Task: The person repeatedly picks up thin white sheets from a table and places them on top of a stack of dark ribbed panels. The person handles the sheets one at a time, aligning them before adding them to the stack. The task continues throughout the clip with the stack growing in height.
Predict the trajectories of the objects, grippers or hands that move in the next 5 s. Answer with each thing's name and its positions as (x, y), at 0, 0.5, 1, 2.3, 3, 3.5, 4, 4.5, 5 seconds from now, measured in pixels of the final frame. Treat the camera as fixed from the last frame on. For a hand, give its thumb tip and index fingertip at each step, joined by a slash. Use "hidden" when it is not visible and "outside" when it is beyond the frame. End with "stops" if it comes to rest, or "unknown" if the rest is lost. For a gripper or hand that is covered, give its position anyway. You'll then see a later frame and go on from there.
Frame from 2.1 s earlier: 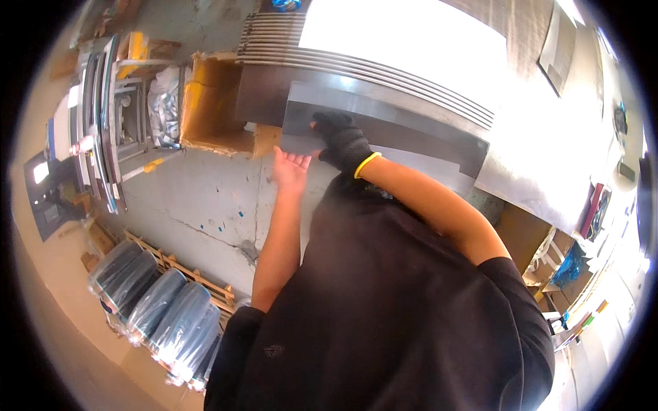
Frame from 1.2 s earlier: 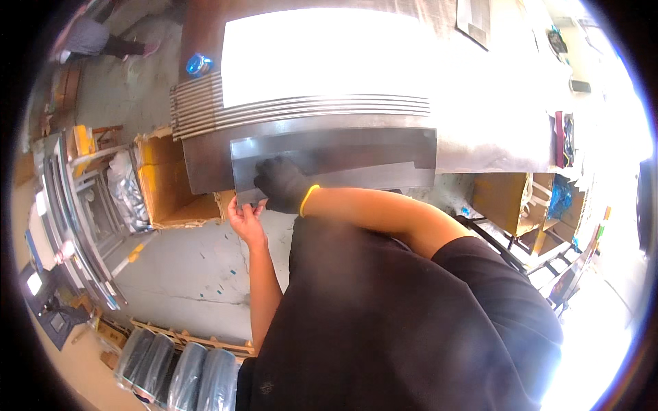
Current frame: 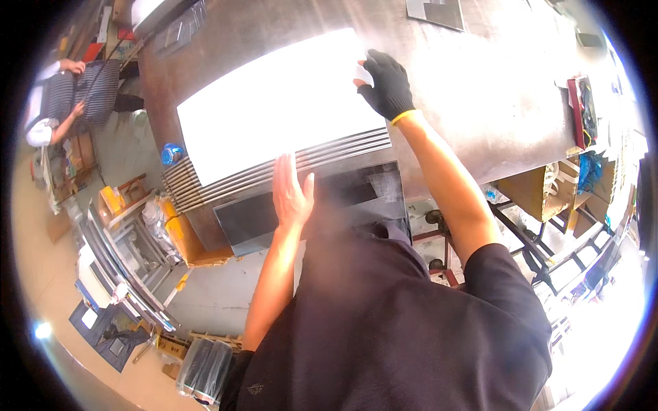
thin shiny white sheet: (280, 115) (286, 116) (295, 168) (304, 202) (319, 186) (322, 189) (323, 187) (316, 189) (305, 206)
left hand: (309, 176)/(289, 154) (314, 169)/(293, 149) (313, 175)/(297, 157) (230, 250)/(223, 248) (250, 251)/(255, 240) (247, 252)/(253, 239) (247, 249)/(247, 242) (242, 248)/(238, 243) (265, 230)/(250, 220)
right hand: (360, 83)/(365, 65) (361, 92)/(367, 86) (374, 172)/(362, 166) (326, 208)/(313, 194) (263, 251)/(238, 232) (256, 244)/(245, 235) (256, 251)/(247, 239) (234, 240)/(235, 233) (229, 239)/(229, 231)

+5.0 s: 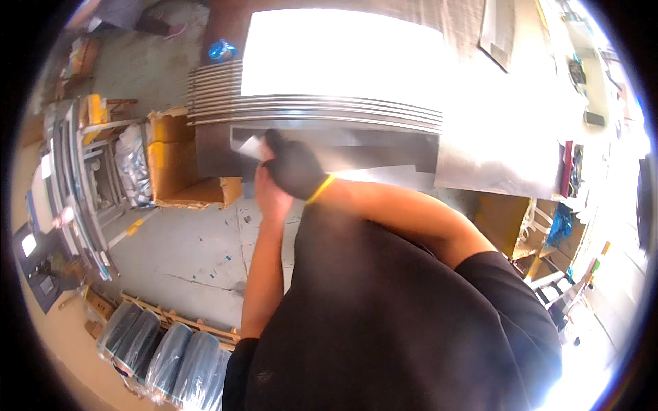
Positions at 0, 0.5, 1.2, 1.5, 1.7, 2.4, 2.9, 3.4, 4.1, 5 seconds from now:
thin shiny white sheet: (339, 159) (538, 122) (543, 195) (536, 190) (537, 184) (537, 185) (539, 183) (447, 179) (378, 73) (340, 83)
left hand: (287, 171)/(276, 154) (298, 174)/(288, 152) (235, 132)/(216, 120) (241, 125)/(216, 115) (243, 121)/(214, 113) (251, 114)/(212, 112) (256, 107)/(224, 102) (417, 185)/(414, 175) (209, 68)/(217, 60) (204, 85)/(206, 73)
right hand: (268, 150)/(270, 143) (599, 123)/(594, 117) (610, 185)/(606, 176) (603, 180)/(597, 171) (602, 178)/(595, 168) (603, 177)/(595, 167) (595, 174)/(594, 166) (469, 181)/(473, 162) (512, 122)/(508, 123) (442, 129)/(447, 139)

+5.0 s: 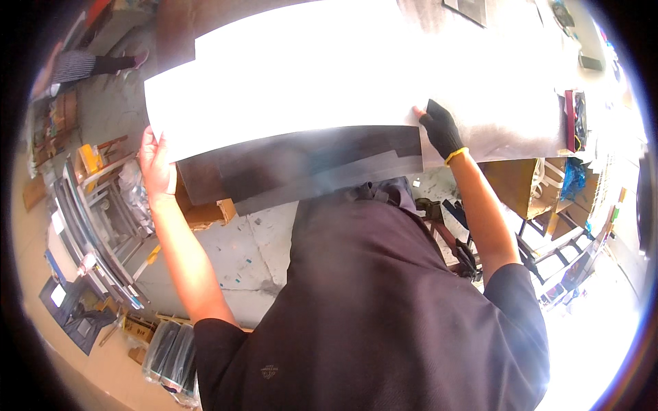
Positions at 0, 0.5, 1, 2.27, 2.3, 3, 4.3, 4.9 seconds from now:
thin shiny white sheet: (288, 90) (294, 74) (299, 52) (307, 72) (307, 73) (306, 73) (303, 75) (300, 71)
left hand: (163, 132)/(162, 119) (163, 120)/(163, 106) (173, 110)/(171, 108) (189, 127)/(187, 123) (190, 127)/(188, 123) (199, 123)/(196, 120) (209, 123)/(198, 114) (267, 126)/(263, 109)
right hand: (416, 107)/(426, 116) (434, 95)/(433, 93) (419, 65)/(427, 66) (405, 76)/(417, 77) (405, 76)/(417, 77) (409, 76)/(421, 77) (412, 78)/(423, 78) (280, 133)/(274, 109)

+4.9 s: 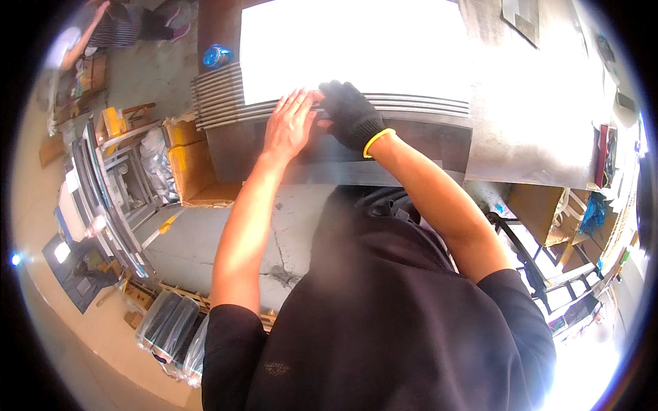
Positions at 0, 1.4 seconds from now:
left hand: (312, 111)/(310, 93) (260, 182)/(267, 179)
right hand: (326, 121)/(323, 95) (300, 181)/(291, 161)

